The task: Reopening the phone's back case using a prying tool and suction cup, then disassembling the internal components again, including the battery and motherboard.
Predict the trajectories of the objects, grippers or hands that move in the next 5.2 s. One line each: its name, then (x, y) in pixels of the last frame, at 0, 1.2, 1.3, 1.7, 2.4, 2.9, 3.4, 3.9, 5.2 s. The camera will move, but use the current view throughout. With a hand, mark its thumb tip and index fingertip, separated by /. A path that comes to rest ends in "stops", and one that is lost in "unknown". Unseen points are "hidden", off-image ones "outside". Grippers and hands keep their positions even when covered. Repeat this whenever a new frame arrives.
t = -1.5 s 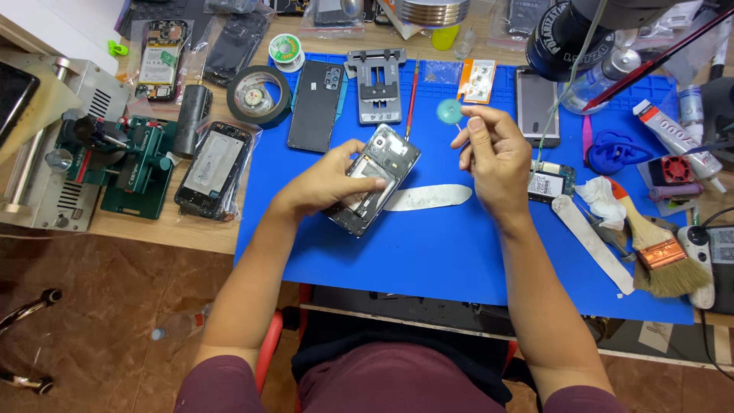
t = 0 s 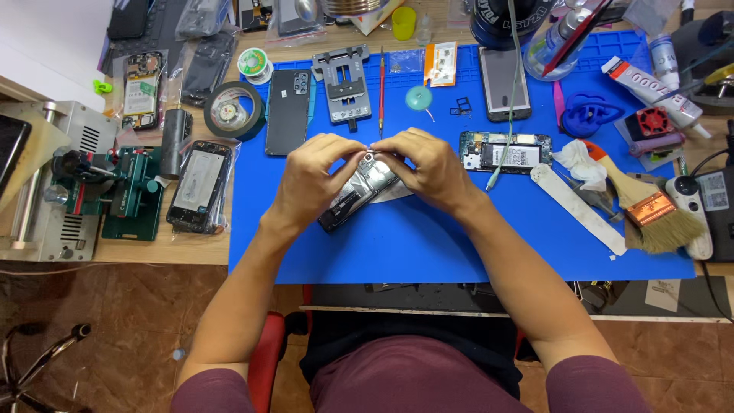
red precision screwdriver: (381, 92) (381, 92) (381, 92) (386, 71) hidden hidden hidden hidden (379, 122)
thin metal prying tool with dark handle: hidden hidden hidden hidden (380, 126) (386, 129) (385, 134) (395, 119) (408, 112)
left hand: (362, 157)/(368, 155) (328, 109)/(330, 117) (334, 115)/(335, 121) (326, 133)/(333, 121) (366, 127)/(367, 120) (381, 130)/(380, 128) (385, 133)/(382, 131) (363, 126)/(362, 125) (355, 141)/(337, 113)
right hand: (375, 156)/(372, 153) (401, 125)/(403, 124) (391, 120)/(393, 115) (390, 98)/(394, 101) (390, 135)/(372, 121) (395, 137)/(381, 119) (393, 139)/(382, 120) (400, 123)/(388, 106) (405, 125)/(400, 121)

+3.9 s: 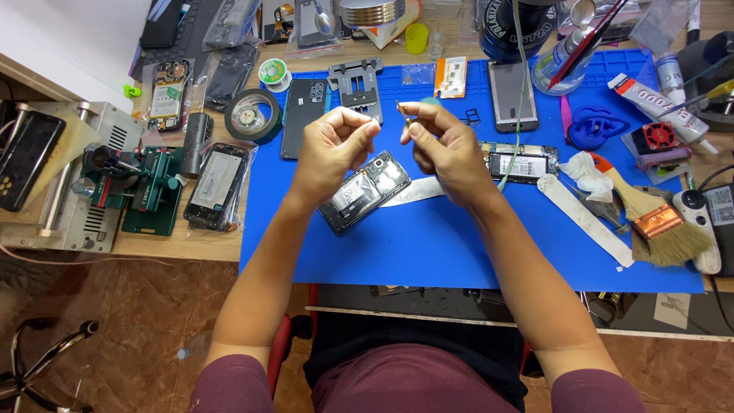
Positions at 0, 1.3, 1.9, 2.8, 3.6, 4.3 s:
opened smartphone with exposed battery and cameras: (365, 192) (365, 192) (369, 193) (367, 180) (371, 166) (344, 125)
thin metal prying tool with dark handle: (408, 124) (420, 119) (425, 127) (406, 147) (324, 266) hidden
left hand: (378, 130)/(376, 129) (369, 144)/(353, 118) (371, 203)/(362, 175) (364, 183)/(366, 162) (369, 167)/(367, 148) (282, 121)/(334, 99)
right hand: (413, 128)/(401, 111) (417, 131)/(412, 127) (420, 132)/(414, 124) (413, 149)/(408, 154) (337, 259)/(324, 259) (393, 158)/(399, 136)

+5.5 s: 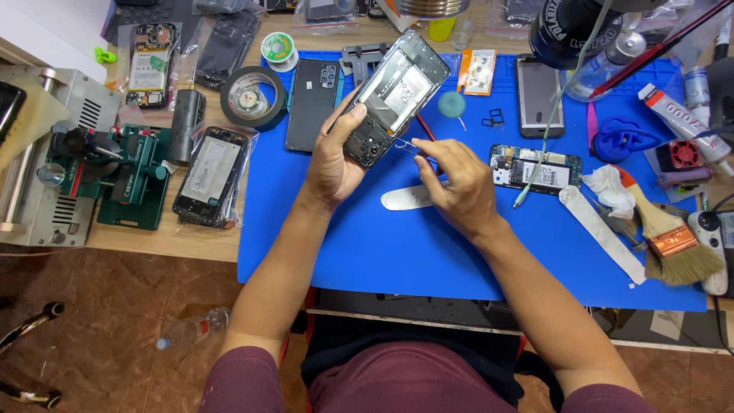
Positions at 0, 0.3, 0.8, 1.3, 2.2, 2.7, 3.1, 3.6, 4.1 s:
thin metal prying tool with dark handle: (420, 151) (416, 152) (416, 155) (385, 187) (408, 153) (389, 178) (407, 157) stops
left hand: (367, 114)/(372, 83) (363, 116)/(368, 84) (373, 124)/(373, 91) (365, 119)/(359, 84) stops
right hand: (418, 160)/(411, 148) (413, 159)/(407, 149) (419, 161)/(411, 155) (393, 196)/(383, 191) (415, 163)/(407, 157) (400, 188)/(389, 181) (410, 166)/(404, 155) (409, 164)/(402, 152) (407, 172)/(404, 151)

